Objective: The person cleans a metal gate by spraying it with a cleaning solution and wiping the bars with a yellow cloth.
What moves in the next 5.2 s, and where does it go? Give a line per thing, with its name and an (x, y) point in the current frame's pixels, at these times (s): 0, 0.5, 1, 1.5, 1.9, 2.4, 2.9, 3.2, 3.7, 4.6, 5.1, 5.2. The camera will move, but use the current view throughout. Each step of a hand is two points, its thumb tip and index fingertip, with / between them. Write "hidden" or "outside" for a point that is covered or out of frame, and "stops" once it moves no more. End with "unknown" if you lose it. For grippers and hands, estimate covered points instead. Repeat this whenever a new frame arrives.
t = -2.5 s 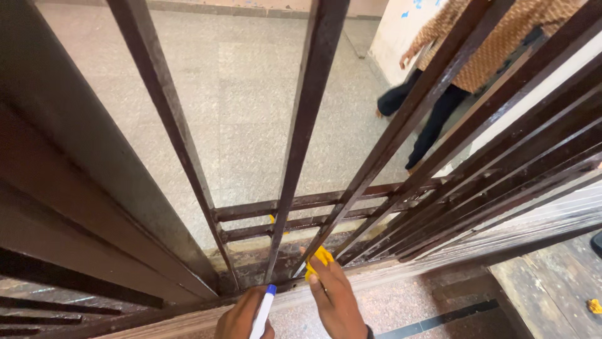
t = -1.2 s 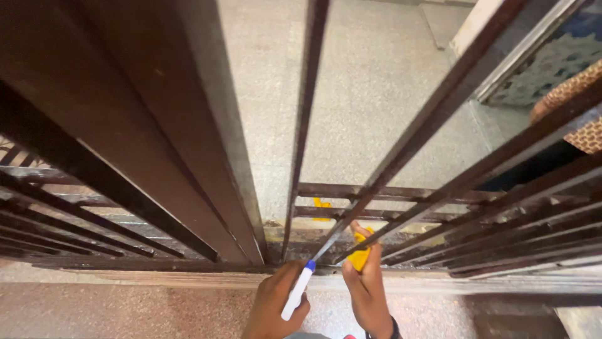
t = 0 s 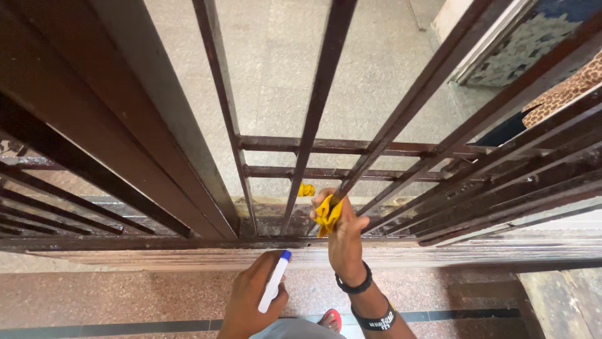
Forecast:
yellow cleaning cloth: (327, 214) (324, 216) (314, 228) (328, 247) (302, 240) (299, 264) (300, 248) (286, 220) (287, 200) (273, 217) (295, 232) (283, 241)
white spray bottle with blue nozzle: (274, 284) (274, 280) (273, 278) (263, 285) (253, 289) (257, 297) (251, 297) (252, 298) (247, 292) (245, 285) (234, 282) (231, 283)
left hand: (281, 286)/(281, 254) (284, 280)/(284, 248) (283, 280)/(281, 245) (273, 287)/(272, 250) (262, 293)/(264, 257) (266, 299)/(268, 264) (261, 299)/(263, 262) (261, 300)/(262, 264) (257, 295)/(259, 261) (256, 286)/(260, 252) (244, 285)/(247, 250) (240, 288)/(244, 252)
right hand: (366, 223)/(319, 206) (355, 204)/(314, 212) (329, 227)/(307, 221) (341, 248)/(346, 226) (331, 227)/(316, 205) (326, 242)/(309, 229) (334, 242)/(313, 226) (299, 231)/(288, 215) (297, 199)/(284, 189) (296, 213)/(284, 204) (301, 250)/(295, 229) (293, 255)/(288, 233)

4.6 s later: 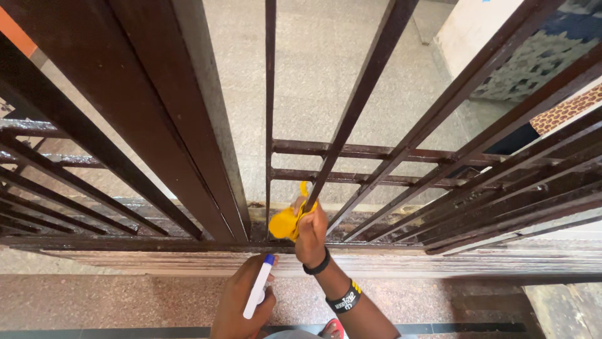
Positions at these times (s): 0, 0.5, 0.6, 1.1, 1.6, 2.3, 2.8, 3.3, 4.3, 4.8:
yellow cleaning cloth: (287, 221) (307, 238) (294, 246) (271, 209) (277, 207) (279, 200) (269, 193) (256, 199) (267, 228) (260, 238)
white spray bottle with blue nozzle: (258, 290) (246, 287) (244, 288) (230, 297) (232, 296) (235, 290) (238, 284) (233, 281) stops
left hand: (268, 291)/(272, 257) (256, 290)/(260, 254) (252, 293)/(256, 257) (242, 301)/(245, 267) (243, 301)/(249, 266) (247, 293)/(251, 262) (249, 287)/(251, 263) (245, 283)/(252, 253) stops
right hand: (310, 218)/(297, 209) (312, 256)/(306, 235) (304, 260)/(299, 238) (272, 237)/(283, 198) (316, 234)/(286, 193) (274, 274)/(292, 205) (263, 258)/(284, 195) (309, 190)/(259, 178) (301, 206)/(266, 216) (280, 218)/(258, 229)

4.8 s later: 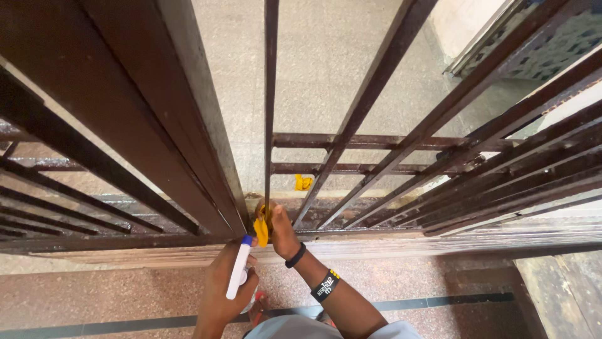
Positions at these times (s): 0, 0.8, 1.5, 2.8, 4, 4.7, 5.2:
yellow cleaning cloth: (262, 227) (291, 234) (289, 227) (289, 223) (289, 223) (300, 221) (297, 215)
white spray bottle with blue nozzle: (239, 271) (250, 287) (254, 295) stops
left hand: (250, 273)/(252, 243) (261, 289)/(263, 257) (264, 297)/(268, 267) (264, 299)/(268, 266) (265, 297)/(269, 264) stops
right hand: (281, 207)/(258, 218) (300, 238)/(298, 225) (296, 222)/(291, 203) (297, 241)/(295, 216) (302, 227)/(300, 209) (304, 226)/(303, 208) (291, 218)/(295, 203)

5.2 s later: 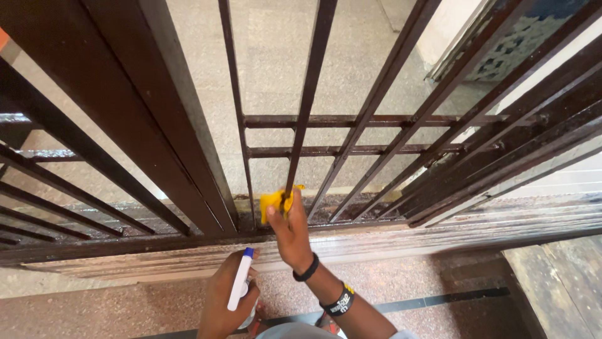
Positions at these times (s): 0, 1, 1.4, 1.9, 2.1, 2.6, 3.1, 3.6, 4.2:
yellow cleaning cloth: (276, 203) (283, 204) (271, 175) (316, 208) (328, 230) (331, 192) (303, 178) (298, 195) (304, 193)
white spray bottle with blue nozzle: (240, 283) (242, 281) (241, 279) (250, 283) (254, 283) (258, 285) (258, 285) (258, 284) (272, 274)
left hand: (251, 286)/(253, 252) (254, 281)/(255, 250) (253, 281)/(253, 250) (262, 285)/(263, 252) (264, 286)/(268, 254) (270, 289)/(272, 254) (268, 288)/(272, 256) (269, 284)/(272, 253) (285, 274)/(290, 243)
right hand: (269, 206)/(274, 194) (264, 212)/(272, 207) (288, 186)/(277, 173) (336, 223)/(337, 207) (341, 214)/(335, 203) (340, 222)/(333, 201) (316, 184)/(310, 166) (314, 192)/(304, 185) (323, 188)/(310, 181)

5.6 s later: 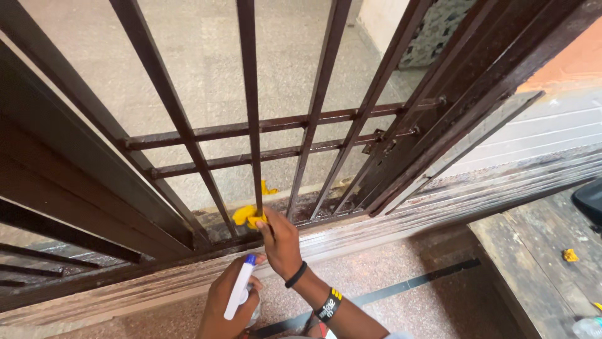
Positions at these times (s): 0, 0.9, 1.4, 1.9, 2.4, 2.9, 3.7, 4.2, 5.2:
yellow cleaning cloth: (249, 217) (275, 222) (271, 225) (272, 220) (281, 226) (280, 228) (301, 224) (298, 223) (324, 238)
white spray bottle with blue nozzle: (240, 290) (236, 294) (238, 297) (236, 297) (238, 297) (239, 298) (246, 294) (248, 295) (260, 289)
left hand: (253, 292)/(259, 257) (250, 295)/(252, 261) (252, 298)/(255, 262) (249, 297)/(253, 264) (250, 298)/(256, 264) (253, 300)/(258, 265) (262, 295)/(266, 263) (262, 296)/(266, 265) (271, 297)/(277, 264)
right hand: (259, 220)/(259, 207) (283, 244)/(271, 222) (281, 259)/(267, 229) (282, 235)/(270, 218) (278, 242)/(268, 215) (276, 241)/(267, 214) (299, 238)/(296, 212) (292, 239)/(292, 208) (323, 244)/(319, 223)

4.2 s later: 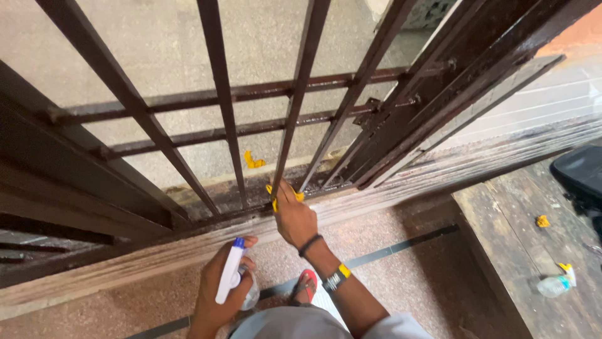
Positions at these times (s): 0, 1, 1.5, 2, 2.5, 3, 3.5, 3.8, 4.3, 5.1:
yellow cleaning cloth: (281, 196) (309, 210) (304, 188) (295, 185) (294, 191) (292, 194) (307, 183) (314, 189) (313, 185) (327, 185)
white spray bottle with blue nozzle: (232, 274) (245, 265) (245, 265) (245, 264) (247, 262) (250, 258) (259, 255) (255, 256) (250, 261) (269, 265)
left hand: (247, 274)/(249, 242) (257, 272)/(261, 240) (257, 271)/(261, 238) (257, 268)/(261, 236) (257, 267)/(263, 236) (258, 263)/(260, 233) (266, 261)/(271, 233) (262, 261)/(266, 233) (260, 262)/(263, 234) (276, 269)/(279, 243)
right hand: (276, 212)/(275, 180) (309, 216)/(304, 195) (306, 205)/(301, 183) (296, 205)/(290, 185) (294, 213)/(289, 193) (297, 213)/(287, 196) (314, 200)/(303, 173) (316, 211)/(312, 186) (315, 202)/(310, 187) (326, 206)/(330, 181)

